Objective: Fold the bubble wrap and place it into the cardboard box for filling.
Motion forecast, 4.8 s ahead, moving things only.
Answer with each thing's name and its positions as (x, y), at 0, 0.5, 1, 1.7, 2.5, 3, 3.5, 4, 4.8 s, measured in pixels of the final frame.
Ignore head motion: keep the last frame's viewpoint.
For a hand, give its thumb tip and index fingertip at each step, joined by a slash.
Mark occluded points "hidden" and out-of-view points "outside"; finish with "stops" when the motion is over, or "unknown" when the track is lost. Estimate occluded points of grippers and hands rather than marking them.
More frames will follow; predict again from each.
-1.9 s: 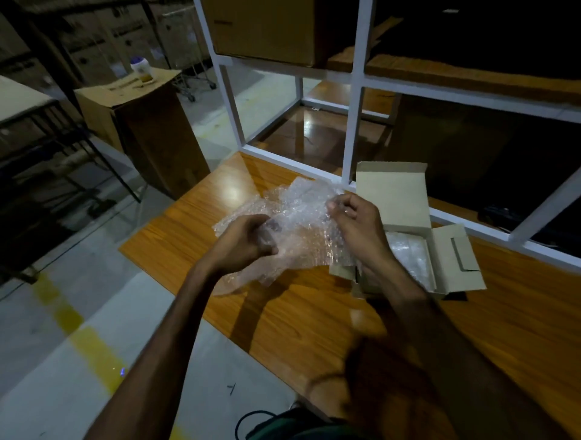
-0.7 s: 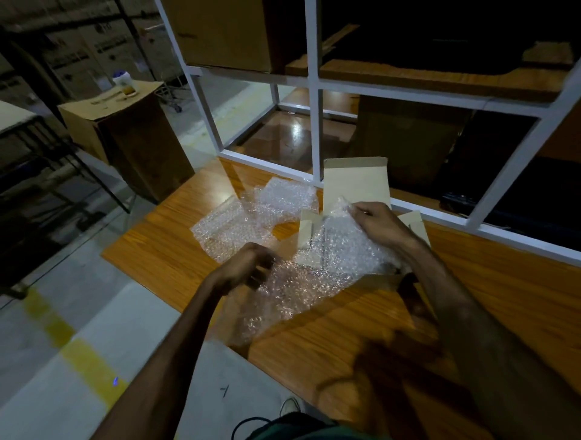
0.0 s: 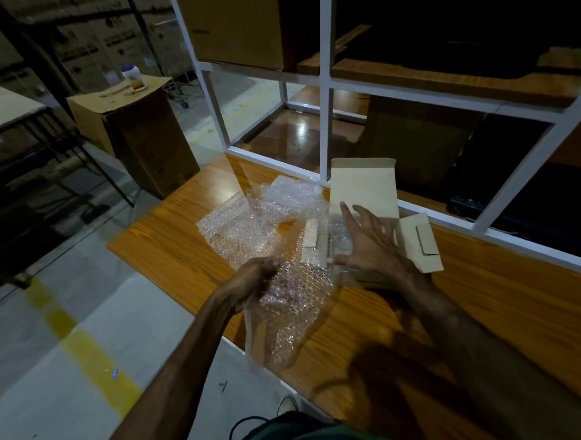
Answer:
large bubble wrap sheet: (298, 283) (293, 291) (282, 280) (284, 270) (305, 267) (307, 255) (305, 255) (321, 262) (341, 235)
left hand: (275, 264)/(280, 276) (278, 269)/(276, 281) (273, 250)/(278, 260) (254, 233)/(272, 232) (293, 278)/(286, 250) (290, 258)/(285, 252) (283, 238)/(285, 237) (294, 264)/(299, 255) (335, 252)/(327, 241)
right hand: (326, 260)/(344, 203) (338, 216)/(334, 217) (277, 327)/(280, 321) (299, 232)/(307, 230) (325, 228)/(340, 215) (323, 254)/(323, 241) (322, 249)/(332, 217) (346, 255)/(337, 244) (353, 231)/(340, 211)

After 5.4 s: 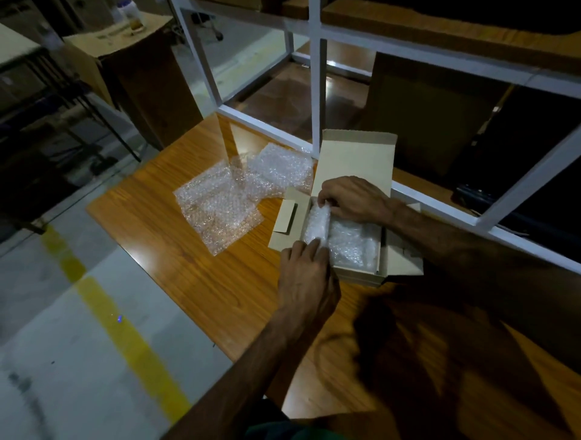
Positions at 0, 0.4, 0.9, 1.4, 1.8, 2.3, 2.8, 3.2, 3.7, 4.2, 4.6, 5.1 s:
left hand: (335, 266)/(325, 253) (347, 263)/(332, 256) (361, 268)/(323, 249) (342, 276)/(323, 251) (333, 276)/(314, 266) (332, 277)/(309, 260) (326, 278)/(305, 263) (318, 280)/(306, 264) (315, 278)/(309, 259) (272, 277)/(275, 263) (229, 249)/(221, 235) (192, 215)/(194, 221)
right hand: (331, 207)/(323, 205) (341, 226)/(316, 213) (337, 231)/(313, 221) (334, 223)/(314, 221) (340, 226)/(315, 221) (317, 213)/(313, 213) (319, 208)/(321, 208) (334, 215)/(321, 215) (341, 212)/(324, 210) (349, 260)/(340, 253) (270, 258)/(265, 255) (241, 231)/(238, 224)

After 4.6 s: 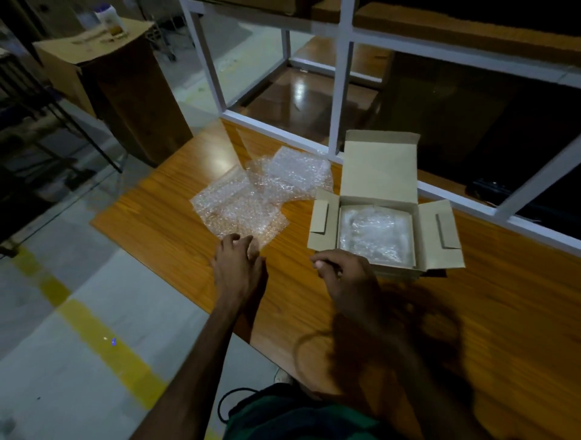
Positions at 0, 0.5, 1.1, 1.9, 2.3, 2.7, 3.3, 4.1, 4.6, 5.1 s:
rectangular bubble wrap sheet: (238, 209) (237, 208) (227, 190) (276, 216) (271, 217) (276, 190) (279, 203) (299, 204) (309, 195) (329, 219)
left hand: (261, 254)/(249, 241) (225, 222)/(228, 228) (172, 151)/(186, 160) (257, 227)/(253, 192) (246, 202)/(242, 190) (239, 169)/(233, 154) (222, 163)/(221, 167) (283, 195)/(277, 187) (283, 193)/(274, 183) (308, 201)/(301, 185)
right hand: (320, 259)/(312, 257) (286, 234)/(280, 227) (242, 217)/(248, 210) (297, 169)/(306, 163) (288, 203)/(286, 176) (310, 153)/(305, 151) (293, 185)/(313, 139) (319, 204)/(320, 171) (329, 192)/(337, 181) (351, 210)/(362, 187)

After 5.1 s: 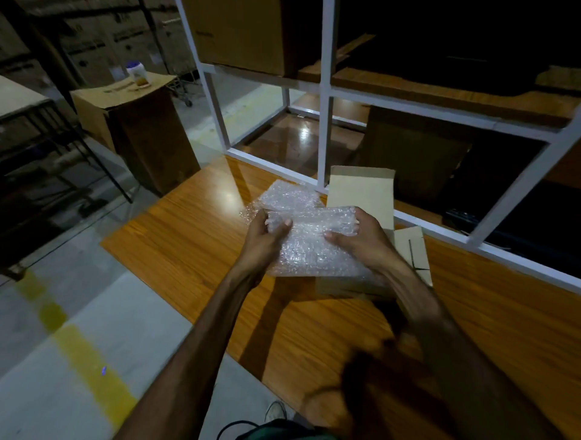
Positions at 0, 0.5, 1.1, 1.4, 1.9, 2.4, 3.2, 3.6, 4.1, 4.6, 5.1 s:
rectangular bubble wrap sheet: (311, 241) (362, 250) (362, 247) (361, 266) (359, 274) (359, 274) (356, 273) (355, 273) (356, 273) stops
left hand: (289, 223)/(284, 209) (331, 237)/(334, 233) (338, 240)/(337, 235) (336, 262)/(345, 251) (339, 270)/(350, 260) (346, 271)/(347, 259) (338, 273)/(337, 260) (331, 269)/(334, 259) (331, 264)/(333, 263) (340, 270)/(345, 261) (347, 271)/(348, 262)
right hand: (326, 231)/(336, 211) (388, 241)/(386, 232) (381, 247)/(381, 238) (371, 270)/(371, 255) (370, 282)/(367, 267) (366, 280)/(374, 268) (361, 278)/(373, 268) (375, 274)/(372, 258) (380, 273)/(375, 261) (374, 278)/(378, 271) (377, 273)/(377, 264)

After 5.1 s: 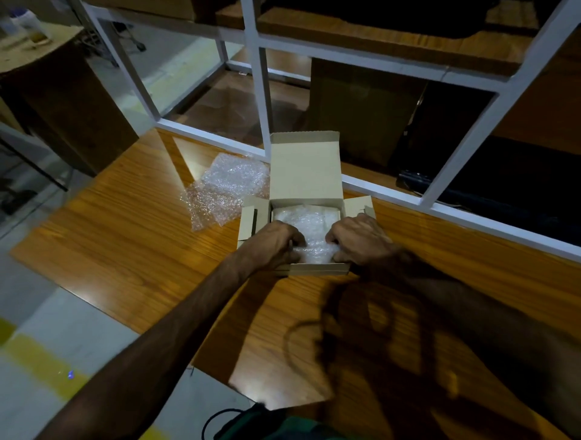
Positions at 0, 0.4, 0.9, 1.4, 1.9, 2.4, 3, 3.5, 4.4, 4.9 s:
left hand: (300, 252)/(302, 241) (304, 259)/(295, 251) (286, 256)/(296, 248) (295, 255)/(297, 250) (295, 251)/(305, 245) (316, 253)/(300, 258) (315, 257)/(301, 254) (315, 258)/(306, 250) (318, 256)/(303, 250) (294, 254)/(299, 245)
right hand: (331, 251)/(330, 240) (333, 258)/(331, 240) (315, 256)/(329, 240) (326, 257)/(327, 245) (332, 260)/(328, 255) (330, 260)/(329, 252) (323, 258)/(326, 252) (321, 244)/(319, 241) (330, 256)/(328, 248) (336, 255)/(334, 246)

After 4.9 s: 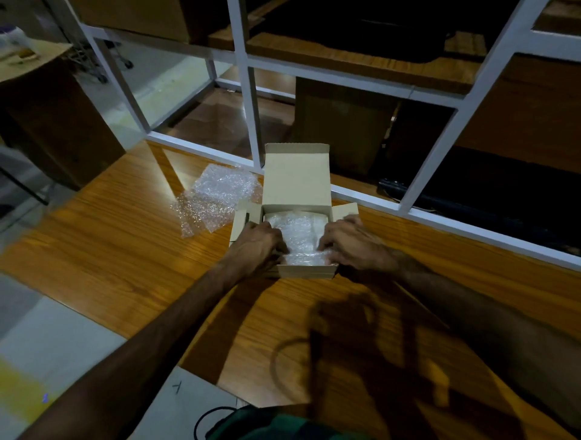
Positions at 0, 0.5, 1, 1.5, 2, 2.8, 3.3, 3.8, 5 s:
rectangular bubble wrap sheet: (304, 259) (299, 258) (300, 259) (310, 266) (308, 266) (281, 265) stops
small bubble wrap sheet: (207, 208) (207, 208) (207, 208) (207, 208) (207, 208) (207, 208) (207, 208) (211, 198) (207, 297)
left hand: (282, 256)/(287, 248) (270, 257)/(274, 249) (266, 252)/(273, 252) (295, 272)/(298, 259) (300, 269)/(300, 268) (256, 271)/(259, 265) (198, 243)/(202, 237) (219, 228)/(212, 219) (189, 311)/(195, 303)
right hand: (322, 257)/(320, 248) (324, 257)/(327, 250) (329, 252)/(330, 251) (322, 265)/(329, 264) (317, 267)/(326, 263) (334, 256)/(325, 254) (286, 252)/(281, 252) (259, 229)/(257, 230) (232, 286)/(236, 297)

